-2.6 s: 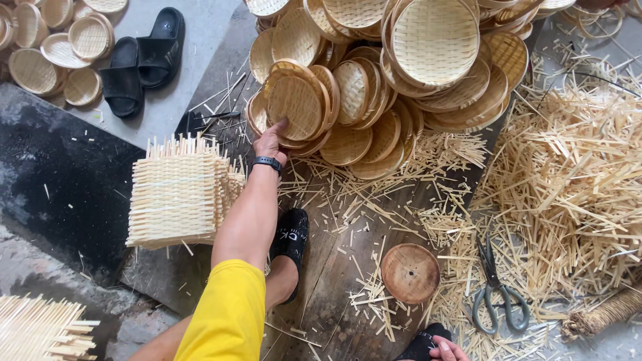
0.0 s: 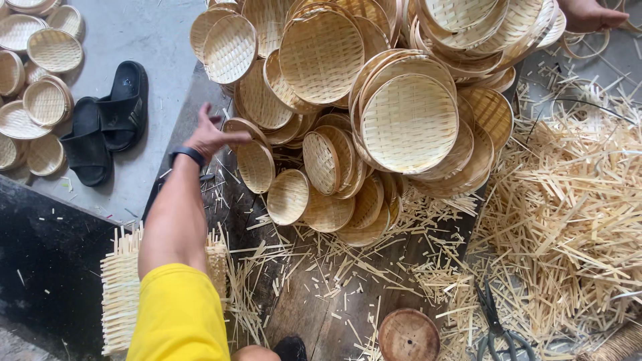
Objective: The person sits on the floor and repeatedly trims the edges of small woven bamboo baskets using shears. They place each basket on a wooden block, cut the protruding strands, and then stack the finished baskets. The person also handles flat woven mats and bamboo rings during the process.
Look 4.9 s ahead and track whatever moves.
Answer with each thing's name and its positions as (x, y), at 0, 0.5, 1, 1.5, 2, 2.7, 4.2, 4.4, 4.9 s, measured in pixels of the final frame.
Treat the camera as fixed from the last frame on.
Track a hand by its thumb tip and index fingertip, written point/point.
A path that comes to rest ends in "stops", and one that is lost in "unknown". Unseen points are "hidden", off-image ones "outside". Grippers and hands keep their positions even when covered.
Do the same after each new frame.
small stack of woven baskets: (251, 157) (238, 137) hidden hidden hidden hidden hidden hidden hidden
woven bamboo mat: (122, 291) (122, 291) (122, 291) (122, 291) (158, 289) (391, 336) (380, 350) stops
left hand: (256, 134)/(208, 94) (220, 120)/(221, 117) (268, 50)/(247, 23) (185, 307)/(133, 292) (134, 305)/(119, 304) (349, 330)/(341, 306) (331, 327)/(312, 298) (318, 316)/(301, 293) outside

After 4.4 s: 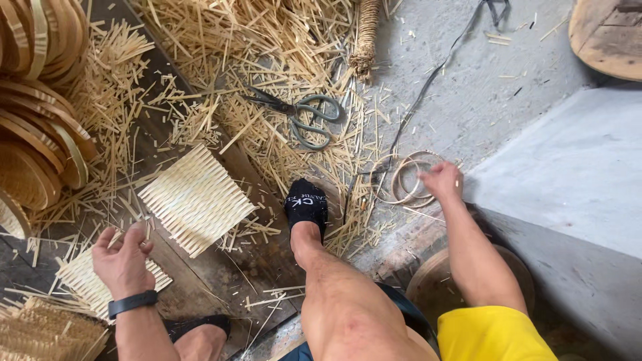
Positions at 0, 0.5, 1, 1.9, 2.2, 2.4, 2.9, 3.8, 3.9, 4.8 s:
thin bamboo ring: (403, 179) (352, 156) (241, 218) (177, 253) (130, 252) (157, 243) hidden hidden hidden hidden
thin bamboo ring: hidden hidden hidden (410, 188) (410, 188) (410, 188) (410, 188) (359, 175) (310, 220) (102, 212)
left hand: (137, 227)/(112, 228) (239, 196)/(233, 186) (193, 193)/(209, 169) (54, 204)/(181, 180) (10, 225)/(126, 166) (6, 220)/(115, 200) (9, 240)/(78, 195) (187, 167)/(200, 164) (185, 146)/(239, 157) (35, 211)/(88, 209)
right hand: (417, 171)/(433, 169) (374, 142)/(374, 143) (229, 161)/(225, 149) (202, 189)/(195, 163) (209, 259)/(158, 145) (201, 237)/(196, 203) (276, 45)/outside (353, 138)/(350, 139) (277, 184)/(280, 177) (162, 129)/(159, 142)

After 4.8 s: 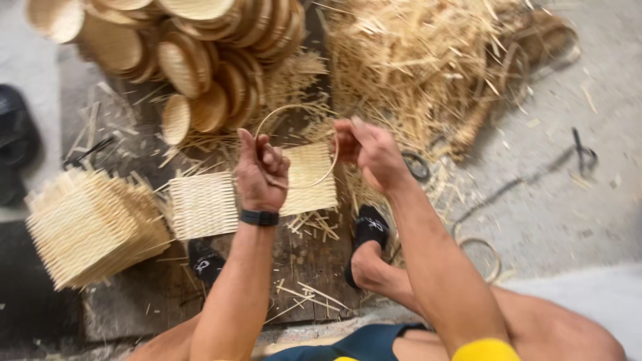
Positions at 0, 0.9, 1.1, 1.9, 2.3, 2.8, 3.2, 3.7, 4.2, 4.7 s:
thin bamboo ring: (295, 146) (298, 172) (300, 178) (301, 180) (301, 178) (302, 177) (304, 178) (303, 176) (303, 176) hidden
left hand: (244, 131)/(270, 145) (274, 159)/(272, 156) (277, 174)/(274, 173) (278, 181)/(274, 178) (280, 180)/(273, 178) (281, 176)/(276, 175) (305, 148)/(303, 146) (304, 149)/(302, 154) (306, 145)/(304, 146) (307, 181)/(312, 178)
right hand: (347, 121)/(332, 129) (327, 163)/(328, 157) (325, 167)/(326, 160) (325, 169)/(326, 165) (325, 168)/(324, 163) (325, 166)/(327, 162) (309, 200)/(312, 213) (328, 170)/(331, 170) (315, 158)/(323, 162) (424, 152)/(431, 151)

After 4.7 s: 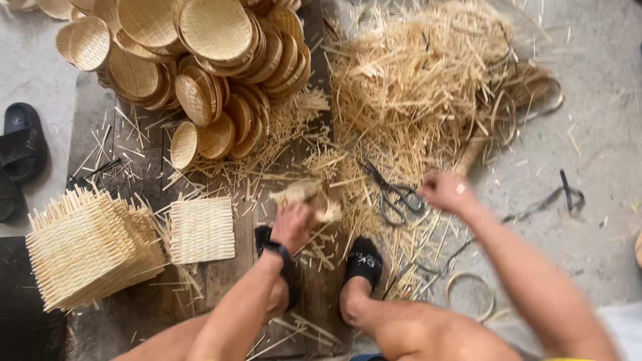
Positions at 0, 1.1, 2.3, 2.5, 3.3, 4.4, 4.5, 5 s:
large metal shears: (390, 193) (375, 217) (353, 199) (360, 199) (355, 200) (352, 197) (354, 200) (356, 200)
left hand: (305, 214)/(311, 211) (327, 217)/(304, 188) (324, 219)/(308, 189) (322, 218)/(309, 190) (308, 225)/(321, 200) (324, 212)/(299, 194) (321, 211)/(298, 192) (316, 219)/(308, 191)
right hand: (419, 191)/(426, 190) (369, 230)/(385, 217) (370, 207)/(375, 199) (372, 204)/(378, 196) (369, 203)/(375, 196) (365, 210)/(374, 196) (370, 206)/(376, 197) (370, 206)/(377, 199)

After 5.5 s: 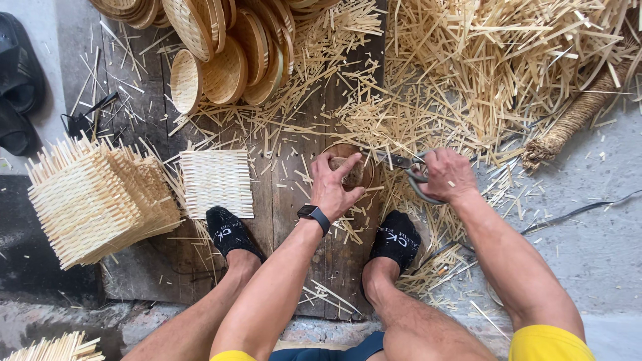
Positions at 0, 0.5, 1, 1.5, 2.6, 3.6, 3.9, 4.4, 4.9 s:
woven bamboo mat: (344, 170) (346, 176) (344, 190) (339, 184) (344, 186) (308, 166) (309, 171) hidden hidden
thin bamboo ring: hidden hidden (344, 190) (339, 184) (344, 186) (308, 166) (309, 171) hidden hidden
large metal shears: (404, 163) (426, 149) (432, 153) stops
round wooden block: (345, 169) (348, 177) (342, 194) (336, 183) (350, 192) (390, 195) (364, 206) (366, 198) (340, 179)
left hand: (354, 191)/(361, 158) (352, 190)/(353, 156) (342, 167)/(342, 161) (317, 164)/(322, 160) (326, 174)/(327, 171) (286, 136)/(289, 159) (292, 139)/(292, 154) outside (327, 160)/(335, 164)
right hand: (417, 172)/(435, 164) (427, 166)/(450, 162) (362, 182)/(366, 179) (365, 191)/(364, 188) (340, 209)/(364, 195) (397, 202)/(386, 202) (370, 217)/(366, 208) (374, 205)/(369, 203) (373, 170)/(353, 176)

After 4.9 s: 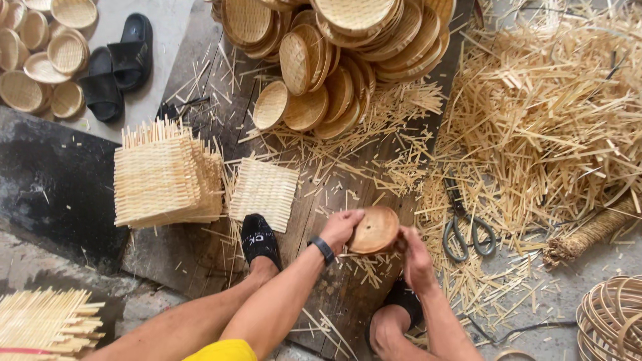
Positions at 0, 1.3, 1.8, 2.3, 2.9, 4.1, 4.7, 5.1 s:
woven bamboo mat: (264, 194) (371, 227) (365, 231) (339, 231) (366, 238) stops
thin bamboo ring: (515, 357) (515, 357) (515, 357) (515, 357) (499, 317) (403, 300) (411, 278) (374, 225)
left hand: (365, 210)/(370, 216) (350, 221)/(329, 200) (341, 225)/(334, 216) (321, 232)/(312, 228) (370, 243)/(372, 236) (389, 210)/(385, 250) (397, 215)/(385, 224) (350, 195)/(345, 192)
right hand: (408, 230)/(386, 230) (392, 225)/(395, 221) (390, 234)/(393, 227) (479, 321)/(497, 322) (463, 333)/(457, 330) (395, 255)/(396, 245) (450, 234)/(466, 272) (416, 229)/(416, 227)

